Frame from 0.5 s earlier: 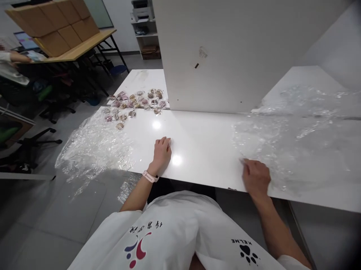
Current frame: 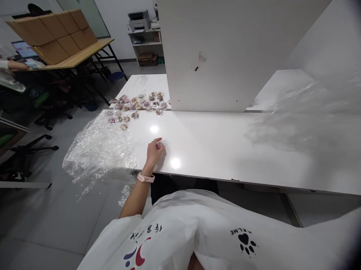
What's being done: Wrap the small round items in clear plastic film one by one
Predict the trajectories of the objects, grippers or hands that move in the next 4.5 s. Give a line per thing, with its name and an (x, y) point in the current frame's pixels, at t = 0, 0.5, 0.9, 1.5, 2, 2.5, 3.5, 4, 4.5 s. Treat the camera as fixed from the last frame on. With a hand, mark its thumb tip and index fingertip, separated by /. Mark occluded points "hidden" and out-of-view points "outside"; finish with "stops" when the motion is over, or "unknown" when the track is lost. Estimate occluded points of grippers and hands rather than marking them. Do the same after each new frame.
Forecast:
long clear plastic film sheet: (269, 116) (264, 79) (192, 139) (206, 139) (211, 138) (211, 137) (204, 140) (205, 134) (204, 131)
small round pink item: (159, 145) (143, 134) (157, 143) (173, 151) (179, 153) (184, 154) hidden hidden hidden
small round gold item: (159, 112) (159, 112) (159, 112) (159, 112) (159, 112) (165, 123) (183, 157) (181, 145) (184, 139)
left hand: (163, 145)/(162, 138) (148, 132)/(142, 126) (163, 144)/(159, 134) (171, 158)/(176, 155) (188, 157)/(192, 154) (164, 112)/(160, 107) (180, 182)/(183, 156) (174, 138)/(173, 142) (182, 149)/(186, 135)

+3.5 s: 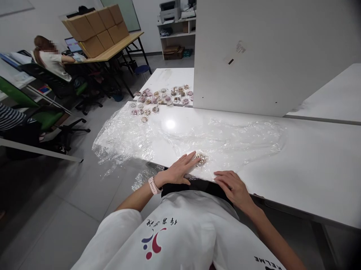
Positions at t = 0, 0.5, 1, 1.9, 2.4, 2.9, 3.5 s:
long clear plastic film sheet: (226, 144) (228, 137) (228, 134) (233, 144) (240, 146) (238, 143) (204, 132)
small round gold item: (200, 159) (199, 146) (203, 140) (204, 150) (201, 151) hidden hidden
left hand: (194, 184)/(201, 159) (193, 137)/(191, 141) (200, 150)/(206, 136) (188, 153)/(188, 140) (193, 138)/(193, 141) (211, 156)/(214, 149) (197, 158)/(203, 158)
right hand: (219, 180)/(215, 180) (218, 143)/(219, 147) (209, 141)/(209, 133) (215, 150)/(215, 145) (206, 158)/(200, 150) (256, 160)/(260, 163) (195, 155)/(193, 143)

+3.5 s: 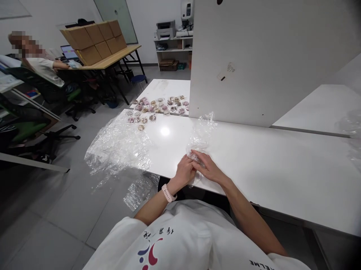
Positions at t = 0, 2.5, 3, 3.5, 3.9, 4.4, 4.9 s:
clear plastic film sheet: hidden hidden hidden (220, 148) (213, 153) (220, 153) (219, 156)
small round silvery pink item: (152, 118) (152, 118) (156, 119) (161, 120) (201, 164) (202, 163) (194, 162)
left hand: (194, 167)/(200, 167) (173, 139)/(174, 135) (158, 121)/(155, 118) (159, 125)/(161, 120) (195, 163)/(201, 158) (194, 165)/(202, 162) (183, 182)/(185, 181)

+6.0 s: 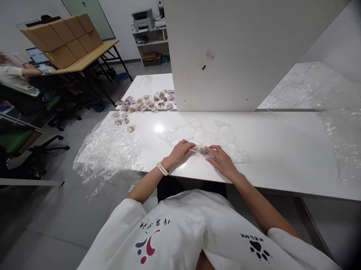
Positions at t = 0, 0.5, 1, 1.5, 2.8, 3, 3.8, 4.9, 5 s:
clear plastic film sheet: (206, 140) (204, 149) (208, 150) (212, 150) (200, 148) hidden hidden hidden hidden
wide clear plastic film sheet: hidden hidden hidden hidden hidden hidden outside (209, 108) (213, 103)
left hand: (194, 152)/(196, 148) (191, 152)/(194, 147) (183, 143)/(186, 138) (201, 164)/(209, 157) (191, 147)/(191, 142) (179, 156)/(178, 150) (179, 157)/(179, 152) (167, 113)/(160, 99) (164, 113)/(159, 100)
right hand: (207, 157)/(204, 149) (207, 150)/(208, 146) (201, 160)/(196, 154) (228, 166)/(231, 166) (214, 152)/(209, 145) unknown

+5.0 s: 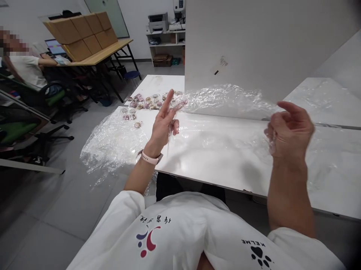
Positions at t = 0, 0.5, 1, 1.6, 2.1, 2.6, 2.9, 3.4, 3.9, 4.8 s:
wide clear plastic film sheet: (226, 105) (215, 154) (215, 154) (215, 154) (215, 154) (215, 154) (215, 154) (213, 157) (213, 158) (218, 149)
small round pale gold item: hidden hidden hidden hidden hidden (199, 156) (203, 159) (195, 163) (203, 155) (206, 147)
left hand: (176, 111)/(172, 98) (168, 139)/(167, 134) (167, 109)/(158, 100) (162, 112)/(162, 108) (158, 120)/(157, 117) (196, 154)/(200, 150) (200, 179)/(202, 159) (186, 166)/(188, 167) (191, 142)/(194, 141) (205, 140)/(196, 147)
right hand: (265, 117)/(270, 107) (243, 158)/(243, 154) (199, 152)/(195, 146) (199, 152)/(195, 146) (200, 150)/(196, 143) (212, 141)/(208, 135) (209, 169)/(209, 151) (201, 182)/(198, 160) (205, 149)/(211, 155) (215, 150)/(213, 142)

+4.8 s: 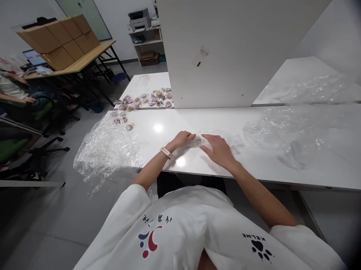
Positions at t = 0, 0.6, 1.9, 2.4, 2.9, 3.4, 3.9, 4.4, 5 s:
wide clear plastic film sheet: (210, 141) (207, 140) (292, 104) hidden hidden hidden hidden hidden hidden
small round pale gold item: (197, 140) (196, 139) (293, 102) hidden hidden hidden hidden hidden hidden
long clear plastic film strip: hidden hidden (259, 132) (259, 132) (274, 130) (220, 149) (197, 142) (207, 143) (211, 144)
left hand: (197, 134)/(189, 142) (195, 142)/(188, 136) (182, 153)/(181, 148) (175, 154)/(175, 150) (175, 155)/(176, 150) (180, 142)/(176, 141) (161, 137)/(159, 145) (157, 132)/(152, 134) (181, 144)/(180, 145)
right hand: (206, 142)/(204, 135) (201, 141)/(200, 137) (285, 101)/(290, 96) unknown

